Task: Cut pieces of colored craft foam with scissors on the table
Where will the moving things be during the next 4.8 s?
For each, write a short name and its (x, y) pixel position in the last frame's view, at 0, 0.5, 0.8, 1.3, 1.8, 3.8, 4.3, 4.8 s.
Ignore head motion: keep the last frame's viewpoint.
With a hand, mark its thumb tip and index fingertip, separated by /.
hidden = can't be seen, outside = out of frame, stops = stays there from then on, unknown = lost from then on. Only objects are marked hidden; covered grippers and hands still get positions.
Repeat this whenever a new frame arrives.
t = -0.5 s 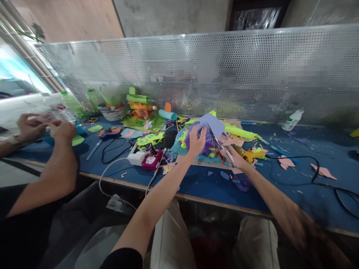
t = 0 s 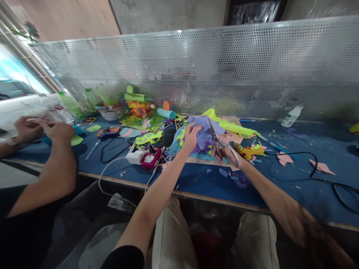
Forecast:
lavender foam sheet: (205, 130) (212, 131) (211, 131) (211, 130) (213, 130) (219, 133) (221, 132) (193, 114)
metal scissors: (218, 142) (219, 143) (219, 143) (217, 143) (219, 144) (220, 140) (220, 139) (224, 137)
left hand: (200, 125)/(200, 124) (203, 126)/(203, 127) (202, 127)/(203, 127) (205, 126)/(202, 133) (203, 127)/(199, 135) (212, 131)/(206, 139) (213, 136)/(206, 142) (192, 121)/(192, 123)
right hand: (228, 149)/(215, 156) (227, 150)/(218, 156) (226, 151)/(218, 157) (224, 152)/(215, 155) (228, 151)/(222, 158) (229, 146)/(223, 154) (226, 143)/(223, 152) (217, 141)/(220, 145)

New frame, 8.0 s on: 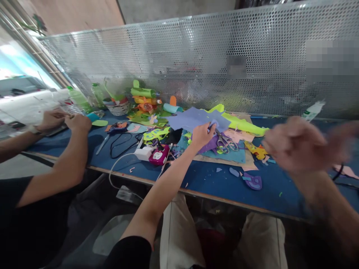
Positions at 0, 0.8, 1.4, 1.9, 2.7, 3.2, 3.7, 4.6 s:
metal scissors: (224, 142) (229, 127) (240, 135) (235, 141) (231, 140) stops
left hand: (216, 126)/(214, 130) (213, 122)/(212, 128) (220, 128)/(214, 135) (218, 124)/(216, 131) (222, 128)/(220, 134) (222, 128)/(218, 135) (224, 129)/(220, 136) (223, 127)/(216, 133)

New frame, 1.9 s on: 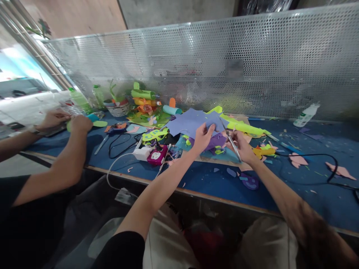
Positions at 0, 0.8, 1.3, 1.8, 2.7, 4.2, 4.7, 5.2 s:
left hand: (215, 125)/(213, 132) (219, 129)/(217, 135) (219, 128)/(215, 136) (220, 130)/(217, 136) (220, 127)/(214, 134) (221, 128)/(219, 134) (223, 133)/(221, 138) (224, 136)/(221, 142)
right hand: (226, 144)/(231, 140) (229, 148)/(228, 150) (228, 148)/(228, 151) (229, 148)/(228, 151) (225, 147)/(230, 149) (229, 147)/(228, 150) (230, 149)/(230, 150) (234, 151)/(232, 151)

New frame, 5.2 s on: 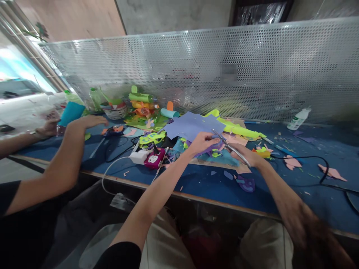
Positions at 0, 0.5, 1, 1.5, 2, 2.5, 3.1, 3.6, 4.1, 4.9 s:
metal scissors: (228, 144) (232, 139) (237, 133) (238, 135) (242, 136) (230, 146) (223, 143) stops

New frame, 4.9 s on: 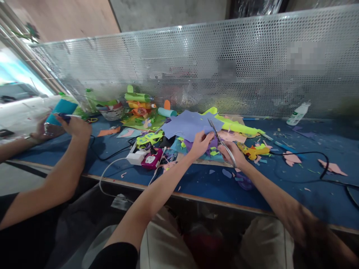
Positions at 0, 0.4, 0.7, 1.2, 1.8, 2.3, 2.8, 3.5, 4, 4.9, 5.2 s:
metal scissors: (220, 140) (219, 141) (221, 140) (221, 139) (220, 139) (219, 139) (220, 139) (235, 132) (238, 131) (244, 129) (243, 129)
small lavender foam piece: hidden hidden hidden hidden hidden hidden hidden (213, 133) (219, 139) (219, 135) (217, 135)
right hand: (218, 146)/(222, 153) (219, 147)/(220, 151) (221, 146)/(221, 153) (220, 147)/(219, 151) (218, 147)/(221, 152) (220, 147)/(220, 152) (221, 146)/(221, 151) (221, 138)/(224, 141) (220, 141)/(225, 140) (223, 138)/(230, 138) (222, 139)/(229, 139)

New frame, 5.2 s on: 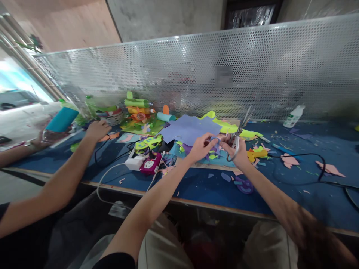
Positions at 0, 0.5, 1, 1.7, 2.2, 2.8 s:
metal scissors: (240, 132) (221, 144) stops
left hand: (218, 141)/(214, 143) (209, 134)/(206, 143) (211, 136)/(207, 145) (211, 136)/(206, 145) stops
right hand: (220, 143)/(226, 142) (215, 149)/(220, 151) (214, 151)/(220, 155) (214, 150)/(224, 156) (220, 155)/(225, 160) (216, 152)/(229, 156)

